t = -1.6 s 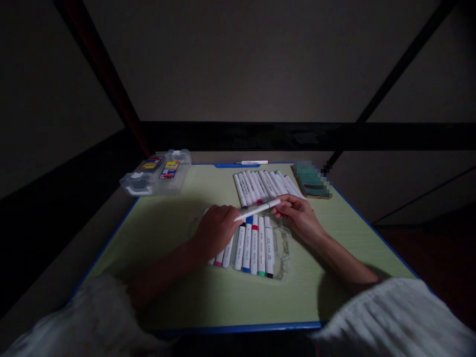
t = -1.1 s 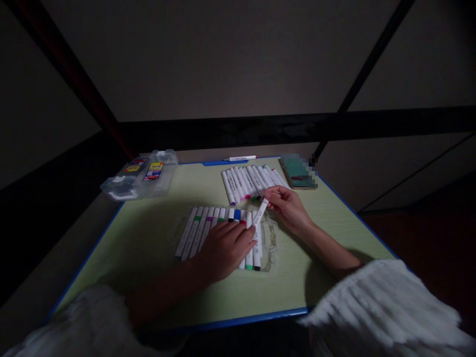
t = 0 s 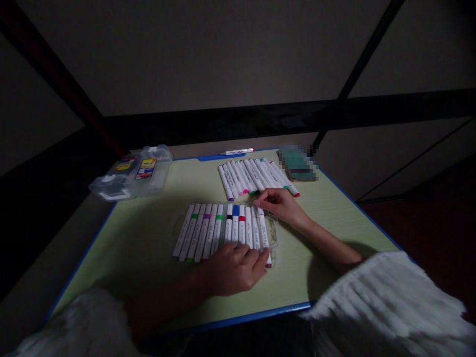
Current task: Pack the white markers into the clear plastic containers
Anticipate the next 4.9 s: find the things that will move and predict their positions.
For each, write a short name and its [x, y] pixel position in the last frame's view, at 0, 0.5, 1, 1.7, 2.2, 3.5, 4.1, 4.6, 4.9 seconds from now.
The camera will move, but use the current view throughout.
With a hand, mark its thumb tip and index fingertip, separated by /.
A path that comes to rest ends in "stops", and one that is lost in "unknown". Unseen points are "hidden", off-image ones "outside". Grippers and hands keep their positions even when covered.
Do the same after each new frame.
white marker with brown end: [264, 236] [264, 237] [263, 237] [265, 236] [280, 231] stops
clear plastic marker tray: [224, 235] [224, 235] [224, 235] [224, 235] [224, 235] [226, 236] [230, 235] [236, 236] [240, 235]
left hand: [267, 268]/[267, 251] [268, 268]/[266, 252] [269, 269]/[267, 251] [267, 271]/[267, 250] [193, 206]/[197, 207] [193, 211]/[196, 210] [195, 212]/[198, 211] [197, 213]/[201, 212] [198, 214]/[203, 213]
right hand: [253, 202]/[259, 206] [256, 205]/[259, 209] [256, 206]/[258, 210] [257, 205]/[257, 208] [260, 204]/[256, 208] [267, 206]/[260, 208] [268, 203]/[261, 205] [272, 202]/[264, 203] [273, 200]/[266, 202]

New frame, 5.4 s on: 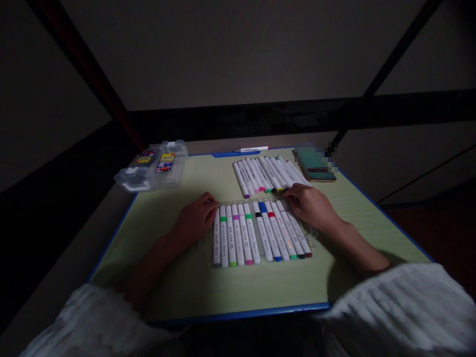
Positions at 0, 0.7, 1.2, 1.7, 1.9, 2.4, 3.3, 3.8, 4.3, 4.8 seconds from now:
right hand: [292, 198]/[283, 199] [293, 198]/[283, 199] [291, 197]/[284, 199] [291, 197]/[284, 199] [292, 197]/[284, 199] [291, 197]/[283, 199] [291, 197]/[283, 199] [289, 198]/[281, 198] [286, 201]/[270, 204] [284, 204]/[270, 205]

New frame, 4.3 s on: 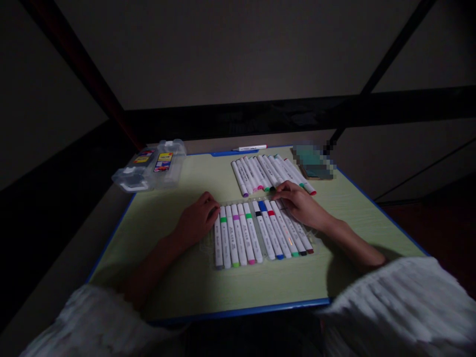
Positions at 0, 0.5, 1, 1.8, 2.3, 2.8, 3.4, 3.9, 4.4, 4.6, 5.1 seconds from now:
white marker with green band: [225, 236] [225, 236] [225, 236] [225, 236] [225, 236] [225, 237] [226, 239] [225, 236] [243, 234] [244, 233] [249, 234]
left hand: [218, 210]/[218, 213] [218, 210]/[219, 212] [219, 210]/[219, 212] [222, 211]/[221, 211] [222, 212]/[221, 211] [223, 213]/[220, 210] [226, 214]/[224, 212] [226, 202]/[220, 201] [233, 204]/[228, 206] stops
right hand: [284, 199]/[269, 202] [283, 203]/[269, 203] [284, 203]/[272, 202] [281, 203]/[271, 203] [283, 203]/[271, 203] [282, 204]/[270, 204] [281, 203]/[270, 204] [282, 203]/[270, 204] [282, 199]/[272, 203] [280, 196]/[272, 202] [274, 199]/[276, 201]

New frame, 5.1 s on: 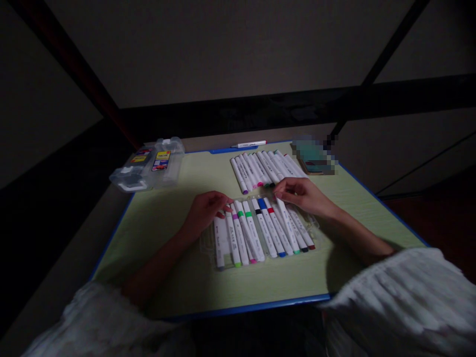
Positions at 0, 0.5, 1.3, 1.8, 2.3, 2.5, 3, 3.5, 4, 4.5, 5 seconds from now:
white marker with green band: [249, 231] [239, 224] stops
white marker with mint green end: [287, 225] [274, 218] [228, 248] [222, 235] stops
left hand: [230, 198]/[230, 203] [239, 210]/[241, 213] [239, 221]/[233, 211] [224, 209]/[225, 204] [220, 210]/[223, 208] stops
right hand: [273, 196]/[276, 198] [283, 183]/[286, 186] [241, 209]/[242, 208] [248, 244]/[240, 239] [249, 266]/[229, 242] stops

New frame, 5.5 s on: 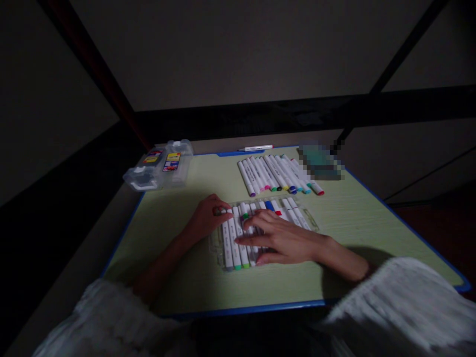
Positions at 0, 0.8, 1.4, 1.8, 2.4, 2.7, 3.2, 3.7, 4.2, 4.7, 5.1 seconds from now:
white marker with green band: [248, 224] [248, 224] [248, 224] [248, 224] [248, 224] [248, 224] [257, 235] [262, 236] stops
white marker with pink end: [255, 247] [255, 247] [255, 247] [255, 247] [255, 247] [255, 247] [255, 247] [255, 247] [255, 247] [253, 235] [254, 234]
left hand: [228, 215]/[230, 212] [229, 215]/[231, 212] [228, 212]/[231, 210] [232, 214]/[238, 212] [236, 220]/[245, 209] [236, 220]/[245, 207] [238, 221]/[248, 207] [237, 221]/[247, 207] [241, 211]/[247, 208] [242, 205]/[248, 208] [243, 207]/[246, 206]
right hand: [257, 267]/[237, 244] [258, 250]/[241, 234] [271, 200]/[263, 203] [278, 196]/[266, 197] [271, 199]/[260, 203] [265, 205]/[257, 209] [262, 209]/[253, 211] [263, 217]/[253, 225] [264, 214]/[256, 220] stops

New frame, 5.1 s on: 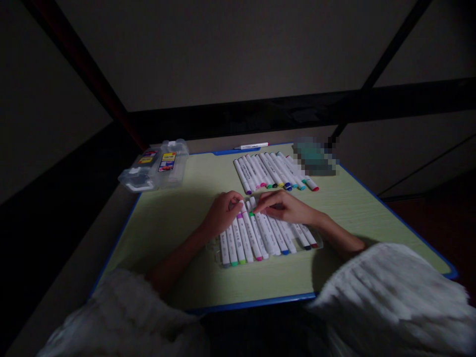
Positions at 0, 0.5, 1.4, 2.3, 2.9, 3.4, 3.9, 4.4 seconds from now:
white marker with pink end: [251, 231] [250, 230] [249, 230] [241, 228] [234, 227] stops
left hand: [240, 204]/[243, 204] [240, 205]/[243, 202] [239, 201]/[241, 201] [234, 194]/[234, 195] stops
right hand: [261, 210]/[253, 217] [260, 211]/[252, 217] [275, 179]/[273, 178] [269, 183]/[269, 185] [280, 173]/[275, 172] [256, 192]/[247, 196] [247, 202]/[237, 204] [249, 203]/[244, 203]

